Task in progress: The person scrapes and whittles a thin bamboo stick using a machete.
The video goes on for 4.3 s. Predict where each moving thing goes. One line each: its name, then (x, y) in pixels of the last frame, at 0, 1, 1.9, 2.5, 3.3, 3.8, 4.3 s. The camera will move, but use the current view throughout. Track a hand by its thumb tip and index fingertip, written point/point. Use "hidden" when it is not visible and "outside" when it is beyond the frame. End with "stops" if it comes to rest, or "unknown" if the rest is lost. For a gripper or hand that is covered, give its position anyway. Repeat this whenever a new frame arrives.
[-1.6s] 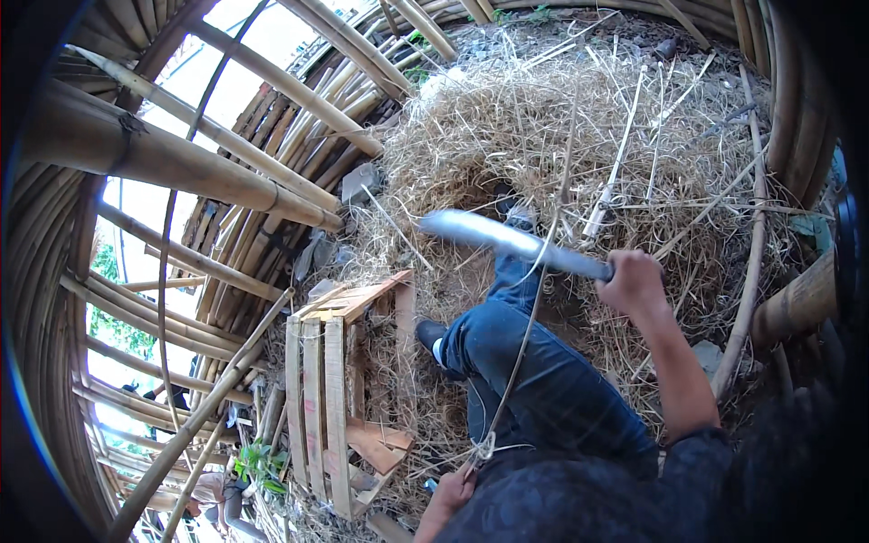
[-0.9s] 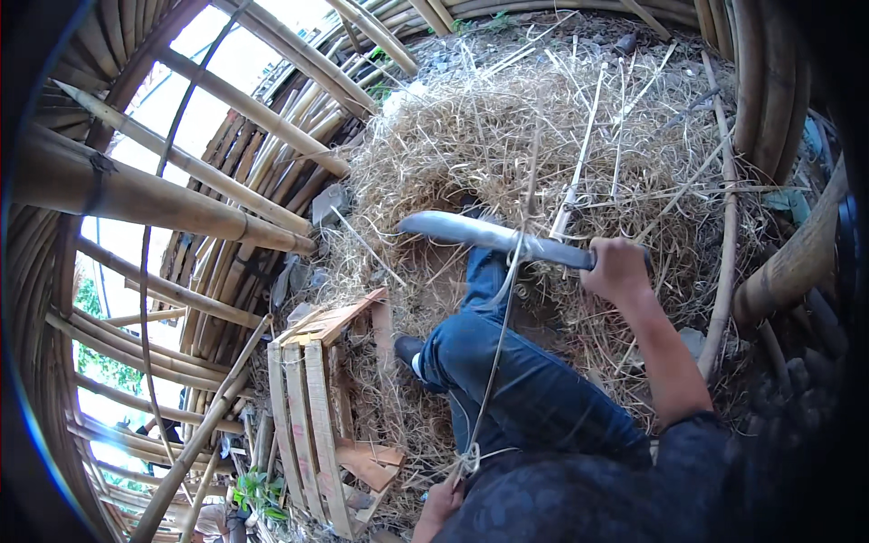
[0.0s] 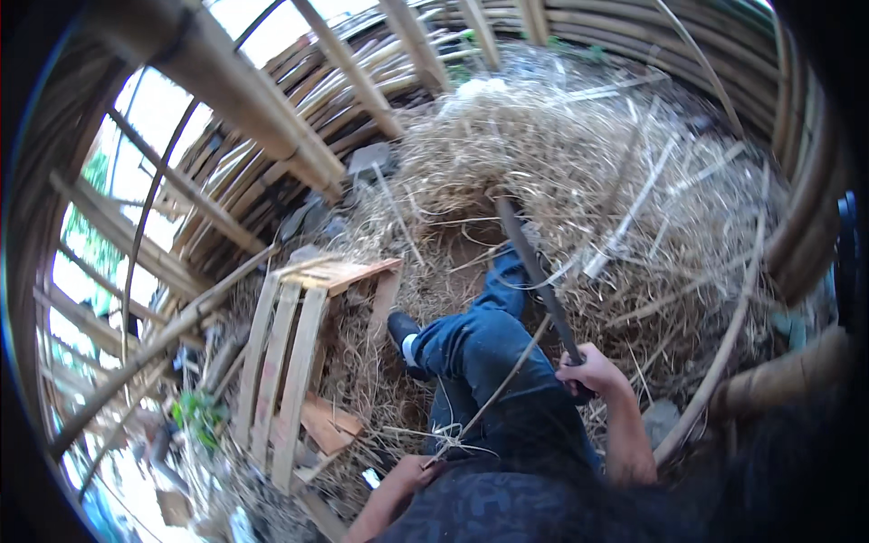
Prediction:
machete with black handle: (542, 285) (580, 264) (565, 259) (546, 265) (554, 270) (524, 291) (544, 275)
thin bamboo stick: (546, 323) (576, 306) (548, 304) (552, 306) (561, 300) (572, 297) (558, 301)
left hand: (443, 465)/(438, 468) (471, 430)/(464, 437) (463, 410)/(451, 415) (478, 407)/(471, 412) stops
right hand: (555, 376)/(564, 372) (577, 336)/(579, 324) (564, 326)/(576, 296) (563, 331)/(576, 297) (571, 336)/(581, 303) (571, 354)/(576, 313) (566, 345)/(578, 307)

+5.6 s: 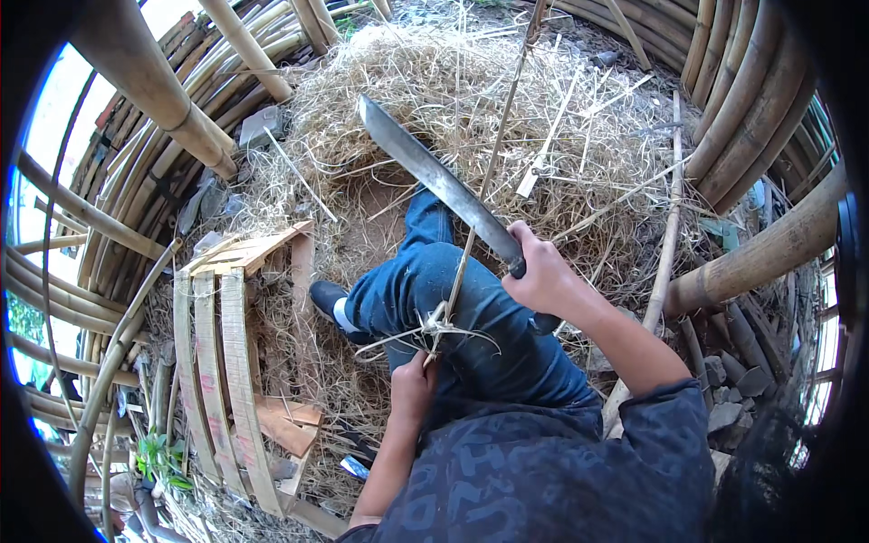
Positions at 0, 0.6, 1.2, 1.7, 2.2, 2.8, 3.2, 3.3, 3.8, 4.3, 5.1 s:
machete with black handle: (468, 208) (487, 199) (480, 204) (471, 222) (453, 250) (443, 264) (456, 256) (468, 242) (499, 216) (485, 250) (489, 241)
thin bamboo stick: (478, 214) (490, 220) (488, 217) (492, 210) (496, 211) (497, 210) (501, 209) (503, 209) (502, 209) (510, 204) (515, 197)
left hand: (436, 357)/(431, 362) (429, 361)/(427, 363) (430, 358)/(429, 362) (433, 355)/(431, 365) (433, 359)/(432, 361) (432, 355)/(429, 362) (435, 361)/(434, 361) (436, 361)/(435, 361) (445, 352)/(444, 354) stops
right hand: (513, 273)/(513, 239) (523, 272)/(527, 238) (518, 273)/(521, 240) (513, 293)/(517, 258) (511, 324)/(506, 286) (513, 329)/(506, 293) (517, 314)/(517, 276) (527, 302)/(528, 263) (533, 291)/(538, 248) (531, 328)/(523, 283) (536, 315)/(527, 272)

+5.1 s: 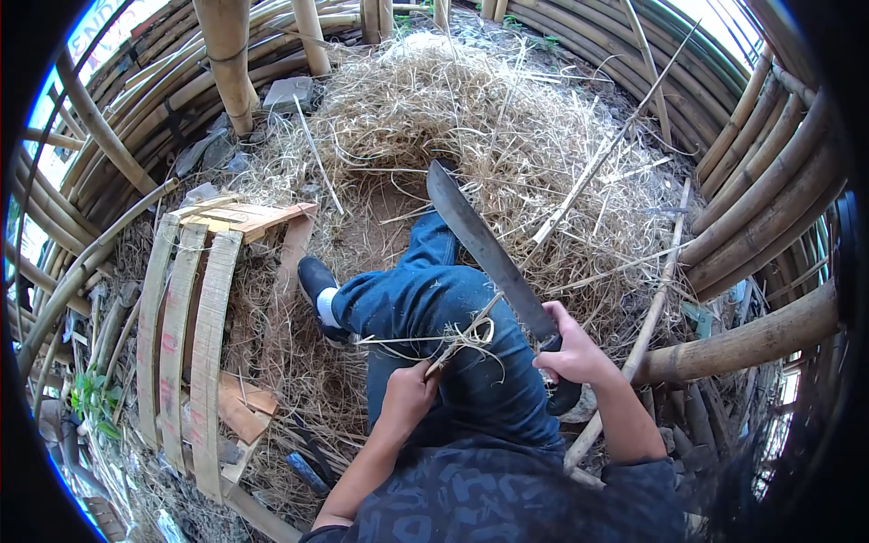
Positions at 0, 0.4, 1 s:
machete with black handle: (509, 280) (519, 277) (587, 234)
thin bamboo stick: (538, 244) (543, 258) (603, 239)
left hand: (437, 368)/(432, 370) (436, 359)/(427, 363) (454, 297)/(433, 303)
right hand: (538, 359)/(536, 317) (536, 362)/(539, 319) (562, 337)/(571, 290)

